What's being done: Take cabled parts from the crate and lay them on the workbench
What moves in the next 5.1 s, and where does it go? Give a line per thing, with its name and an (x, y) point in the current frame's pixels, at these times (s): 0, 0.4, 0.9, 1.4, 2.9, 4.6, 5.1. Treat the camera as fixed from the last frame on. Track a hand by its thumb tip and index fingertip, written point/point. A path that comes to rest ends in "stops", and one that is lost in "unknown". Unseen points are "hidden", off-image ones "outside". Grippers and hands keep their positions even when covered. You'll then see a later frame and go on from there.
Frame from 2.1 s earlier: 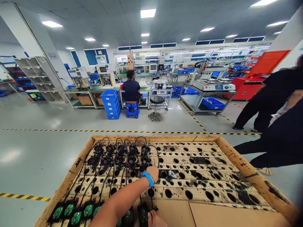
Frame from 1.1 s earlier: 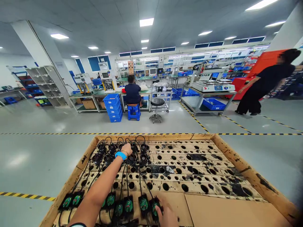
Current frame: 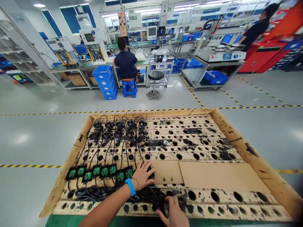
black cabled part with green circuit box: (129, 173) (129, 173) (129, 173) (123, 179) (124, 178) (117, 180) (132, 178)
left hand: (155, 184)/(155, 171) (153, 183)/(158, 172) (129, 149)/(127, 143) (126, 148)/(125, 146) (126, 146)/(127, 144) (121, 141)/(121, 141) (114, 147)/(108, 149)
right hand: (163, 204)/(164, 199) (172, 197)/(165, 185) (151, 163)/(148, 160) (131, 139)/(132, 136) (134, 139)/(130, 135) unknown

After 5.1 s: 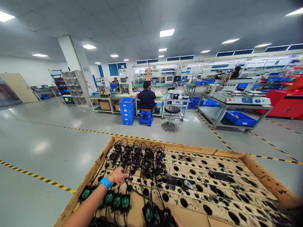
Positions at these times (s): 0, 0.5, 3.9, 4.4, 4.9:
black cabled part with green circuit box: (149, 214) (140, 217) hidden outside (146, 221)
left hand: (131, 170)/(125, 171) outside/(147, 211) (133, 161)/(133, 161) (143, 149)/(144, 150) (144, 150)/(145, 146)

